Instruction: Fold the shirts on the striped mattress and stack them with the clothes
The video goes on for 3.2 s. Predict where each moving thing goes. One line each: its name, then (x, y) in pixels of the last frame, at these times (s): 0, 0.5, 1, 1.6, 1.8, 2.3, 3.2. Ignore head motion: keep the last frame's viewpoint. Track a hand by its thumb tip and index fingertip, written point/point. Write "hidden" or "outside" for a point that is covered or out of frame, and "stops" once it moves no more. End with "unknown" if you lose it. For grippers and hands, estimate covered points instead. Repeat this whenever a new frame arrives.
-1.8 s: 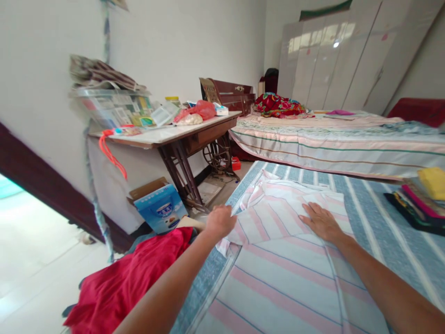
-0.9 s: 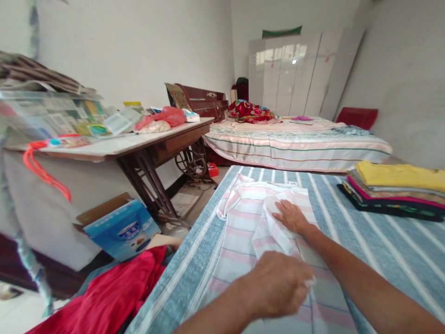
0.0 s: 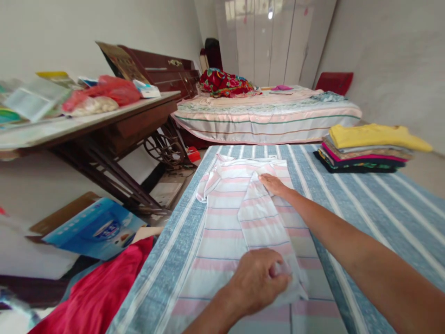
pink and white striped shirt: (247, 223) (248, 226) (252, 234) (255, 234) (254, 235) (256, 237) (249, 236)
left hand: (288, 282)/(282, 278) (271, 288)/(263, 276) (285, 320)/(286, 321) outside outside outside (272, 253)/(271, 244)
right hand: (258, 185)/(259, 182) (258, 187)/(258, 178) (274, 245)/(265, 233) outside/(305, 327) outside outside outside/(298, 329)

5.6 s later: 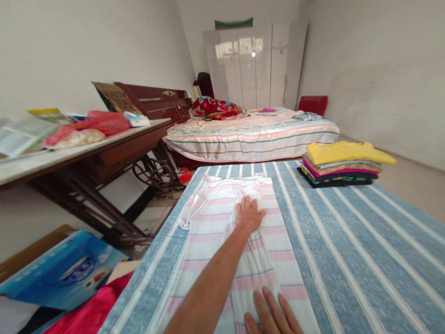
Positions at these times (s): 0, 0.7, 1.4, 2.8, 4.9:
pink and white striped shirt: (235, 241) (235, 251) (238, 262) (233, 260) hidden
left hand: (265, 207)/(255, 200) (275, 252)/(264, 232) (265, 265)/(255, 243) (256, 278)/(243, 250) unknown
right hand: (253, 327)/(245, 319) outside/(249, 318) outside/(248, 319) (255, 291)/(258, 257) unknown

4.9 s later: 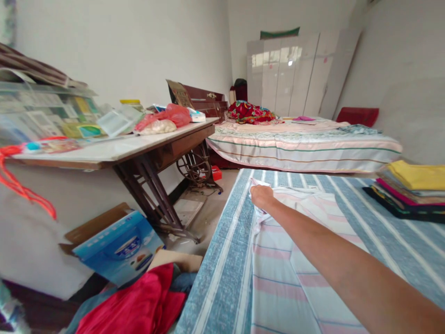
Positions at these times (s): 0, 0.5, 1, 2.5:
pink and white striped shirt: hidden (325, 268) (352, 294) (376, 306)

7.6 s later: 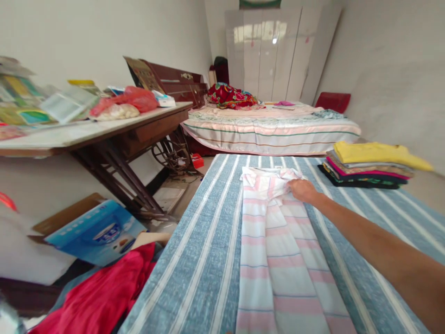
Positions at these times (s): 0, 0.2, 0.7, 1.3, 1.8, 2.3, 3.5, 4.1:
pink and white striped shirt: (278, 237) (279, 238) (281, 239) (285, 247) (284, 249) (284, 249) (283, 244) (289, 243)
right hand: (289, 193)/(289, 188) (286, 196)/(287, 191) (273, 253)/(265, 252) (270, 260)/(264, 259) outside/(249, 314) outside/(263, 330) outside outside

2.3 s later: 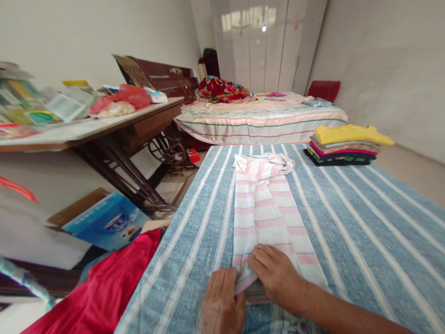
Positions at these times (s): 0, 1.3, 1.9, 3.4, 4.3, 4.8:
pink and white striped shirt: (264, 212) (265, 211) (270, 209) (271, 206) (272, 208) (270, 213)
right hand: (257, 270)/(247, 263) (254, 292)/(253, 289) (317, 291)/(311, 272) (327, 280)/(318, 275) (325, 290)/(309, 283) (318, 293)/(306, 283)

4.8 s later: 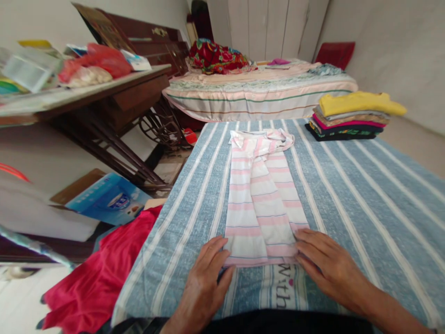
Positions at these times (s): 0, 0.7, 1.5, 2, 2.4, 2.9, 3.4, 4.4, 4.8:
left hand: (227, 265)/(231, 256) (228, 265)/(232, 258) (225, 261)/(230, 257) (221, 258)/(228, 255) (214, 263)/(222, 257) (219, 268)/(230, 262) (221, 267)/(228, 271) (239, 186)/(238, 181) (245, 171)/(242, 164)
right hand: (304, 256)/(293, 249) (295, 257)/(287, 257) (293, 235)/(284, 236) (266, 256)/(254, 253) (262, 252)/(252, 252) (264, 255)/(254, 253) (262, 261)/(250, 257) (255, 259)/(251, 255) (255, 256)/(251, 253)

